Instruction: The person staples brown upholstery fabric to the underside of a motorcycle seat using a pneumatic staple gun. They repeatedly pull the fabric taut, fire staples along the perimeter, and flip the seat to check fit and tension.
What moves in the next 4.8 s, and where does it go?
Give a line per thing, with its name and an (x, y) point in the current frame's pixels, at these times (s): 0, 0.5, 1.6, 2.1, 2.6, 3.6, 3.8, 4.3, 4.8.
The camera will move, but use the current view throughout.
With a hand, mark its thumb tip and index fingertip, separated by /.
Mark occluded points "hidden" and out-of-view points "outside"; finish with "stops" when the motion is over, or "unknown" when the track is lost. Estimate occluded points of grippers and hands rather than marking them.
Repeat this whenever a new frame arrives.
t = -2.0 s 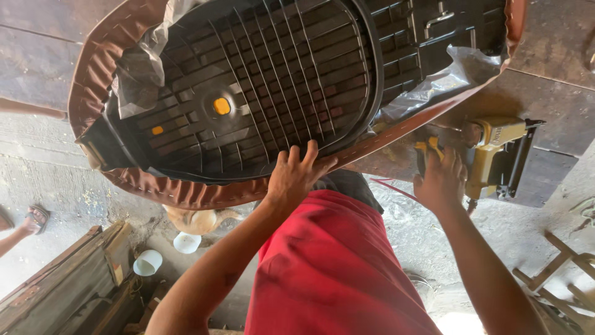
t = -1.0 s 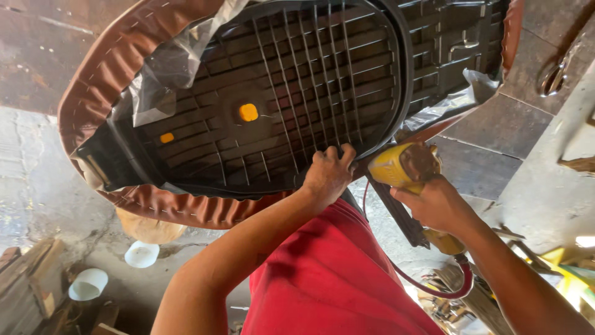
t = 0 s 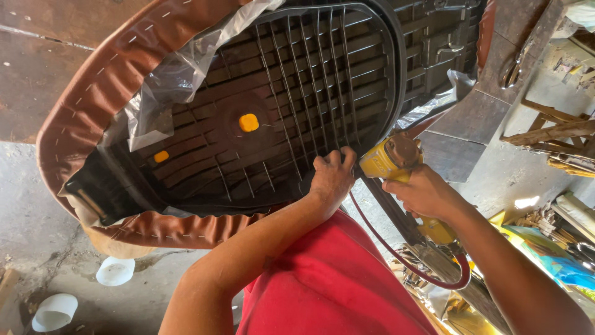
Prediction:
motorcycle seat with brown cover: (274, 107) (275, 108) (321, 90) (319, 85) (309, 86) (300, 90) (306, 91) (308, 90) (299, 89)
yellow pneumatic staple gun: (404, 181) (404, 178) (472, 165) (469, 150) (469, 150) (469, 150) (469, 150) (469, 150) (462, 149)
yellow-handled pliers: (415, 150) (415, 150) (415, 150) (415, 150) (433, 149) (416, 141) (425, 131) (424, 164) (424, 157)
left hand: (330, 191)/(337, 176) (331, 190)/(339, 176) (377, 158)/(385, 144) (371, 158)/(372, 142) (348, 164)/(365, 141) (355, 161)/(367, 142) (357, 163)/(369, 143) (358, 165)/(385, 139) (356, 164)/(380, 134)
right hand: (385, 186)/(394, 194) (384, 184)/(395, 194) (448, 159)/(467, 157) (402, 160)/(430, 141) (426, 163)/(430, 145) (415, 152)/(412, 145) (423, 151)/(418, 148) (414, 186)/(415, 163) (428, 157)/(453, 144)

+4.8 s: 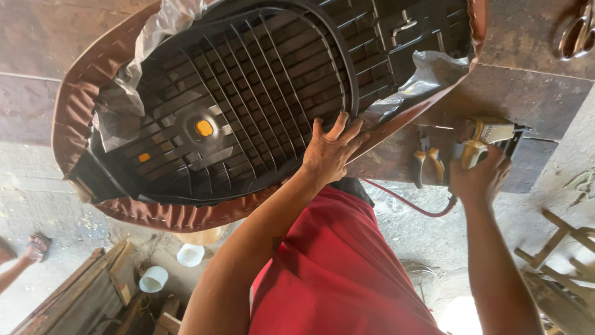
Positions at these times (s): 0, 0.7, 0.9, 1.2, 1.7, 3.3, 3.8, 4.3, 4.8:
motorcycle seat with brown cover: (271, 96) (264, 105) (260, 107) (262, 110) (261, 110) (247, 126) (202, 36) (330, 106) (340, 100)
yellow pneumatic staple gun: (483, 147) (479, 163) (427, 150) (408, 143) (429, 139) (476, 167) stops
left hand: (344, 167)/(367, 134) (351, 162)/(375, 129) (355, 161)/(378, 127) (359, 156)/(373, 131) (359, 160)/(374, 138) outside/(75, 181) outside (94, 166)/(130, 119) (178, 136)/(161, 115)
right hand: (449, 158)/(483, 141) (462, 161)/(478, 178) (418, 156)/(437, 176) (399, 148)/(413, 159) (421, 142)/(433, 153) (348, 150)/(346, 113) outside (454, 97)/(528, 13) (463, 93)/(505, 28)

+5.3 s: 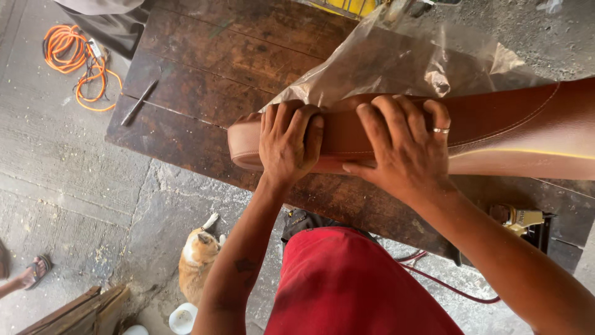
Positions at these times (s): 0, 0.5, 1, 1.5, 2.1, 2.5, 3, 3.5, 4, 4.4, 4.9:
motorcycle seat with brown cover: (442, 135) (435, 138) (429, 138) (424, 138) (420, 128) (424, 126) (421, 125) (416, 128) (415, 123) (421, 130) (430, 187)
left hand: (320, 117)/(316, 106) (325, 124)/(318, 105) (323, 116)/(318, 112) (326, 106)/(319, 111) (325, 93)/(322, 101) (339, 96)/(336, 90) (348, 125)/(335, 101) (349, 127)/(338, 105) (348, 130)/(331, 108) (346, 141)/(334, 117) (342, 225)/(332, 201)
right hand: (348, 174)/(368, 110) (343, 170)/(377, 103) (351, 173)/(381, 104) (350, 170)/(385, 109) (331, 156)/(353, 92) (330, 138)/(360, 91) (342, 164)/(364, 99) (419, 162)/(434, 106) (371, 226)/(366, 212) (512, 207)/(519, 201) (539, 205)/(553, 200)

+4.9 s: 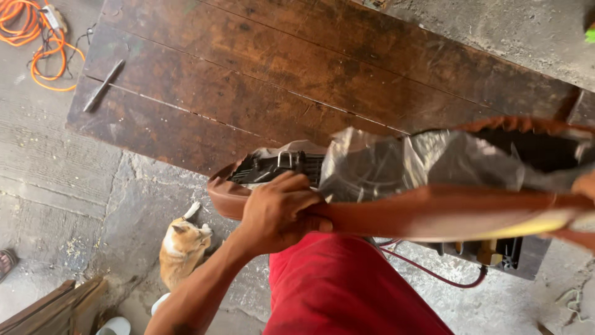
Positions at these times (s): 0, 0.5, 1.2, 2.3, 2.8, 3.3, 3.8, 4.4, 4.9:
motorcycle seat with brown cover: (418, 186) (397, 96) (383, 114) (385, 119) (383, 121) (381, 119) (380, 128) stops
yellow pneumatic staple gun: (497, 251) (497, 251) (497, 251) (497, 251) (497, 251) (501, 224) (513, 223) (421, 211) (406, 202)
left hand: (331, 229)/(320, 204) (364, 199)/(353, 187) (357, 207)/(352, 204) (360, 202)/(357, 197) (361, 200)/(358, 198) (357, 200)/(356, 199) (359, 203)/(357, 200) (367, 204)/(365, 200) (366, 207)/(369, 203)
right hand: (520, 202)/(533, 198) (501, 93)/(514, 95) (363, 196)/(356, 202) (364, 197)/(357, 201) (366, 194)/(360, 197) (469, 232)/(509, 223) (480, 218)/(506, 213) (410, 216)/(421, 220) (400, 210)/(409, 221)

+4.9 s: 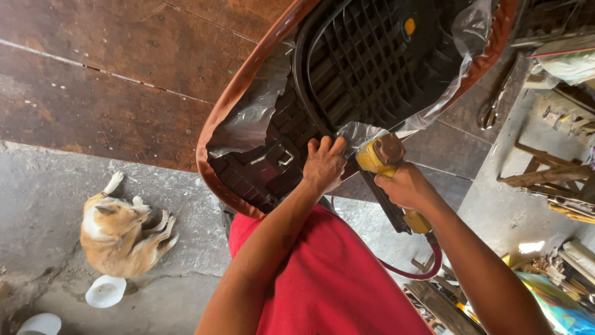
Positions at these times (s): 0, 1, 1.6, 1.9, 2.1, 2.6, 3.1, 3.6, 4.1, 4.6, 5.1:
yellow pneumatic staple gun: (392, 177) (380, 189) (424, 221) (401, 243) (399, 241) (406, 226) (443, 189) (451, 140) (449, 143) (440, 149) (433, 155)
left hand: (338, 174)/(341, 169) (337, 169)/(340, 165) (336, 171)/(339, 166) (352, 169)/(357, 154) (368, 153)/(365, 143) (384, 146)/(372, 141) (383, 146)/(375, 143) (385, 149)/(380, 143) (383, 148)/(379, 143) (382, 149)/(381, 143) (385, 149)/(385, 141)
right hand: (377, 179)/(384, 189) (366, 191)/(370, 194) (407, 217)/(406, 216) (389, 238)/(388, 244) (388, 236)/(386, 240) (393, 228)/(393, 231) (429, 192)/(433, 195) (434, 141)/(442, 148) (431, 145)/(436, 148) (424, 150)/(430, 153) (416, 157)/(423, 159)

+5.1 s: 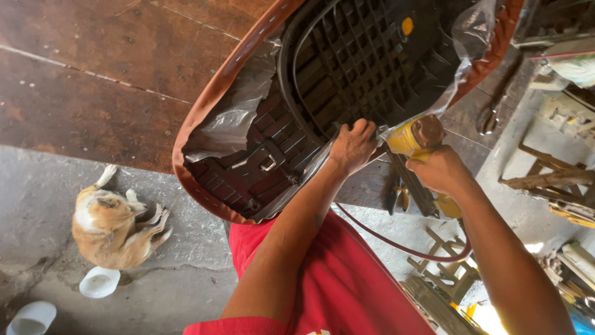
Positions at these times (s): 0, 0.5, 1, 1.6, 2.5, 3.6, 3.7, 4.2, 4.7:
motorcycle seat with brown cover: (346, 86) (348, 85) (347, 84) (347, 83) (348, 87) (342, 87) (345, 86) (360, 70) (363, 75)
yellow pneumatic staple gun: (424, 161) (419, 167) (429, 171) (408, 175) (399, 183) (421, 235) (420, 231) (434, 181) (428, 182)
left hand: (375, 152)/(375, 144) (379, 155)/(381, 145) (367, 161)/(369, 155) (354, 164)/(374, 155) (358, 163)/(370, 158) (353, 156)/(357, 153) (349, 158)/(359, 150) (268, 213)/(263, 197) (253, 212)/(251, 187)
right hand: (407, 162)/(414, 164) (405, 169)/(412, 175) (411, 171)/(416, 173) (395, 178)/(402, 179) (383, 185)/(393, 184) (412, 231)/(410, 232) (413, 229)/(412, 228) (415, 181)/(437, 170) (390, 171)/(417, 146)

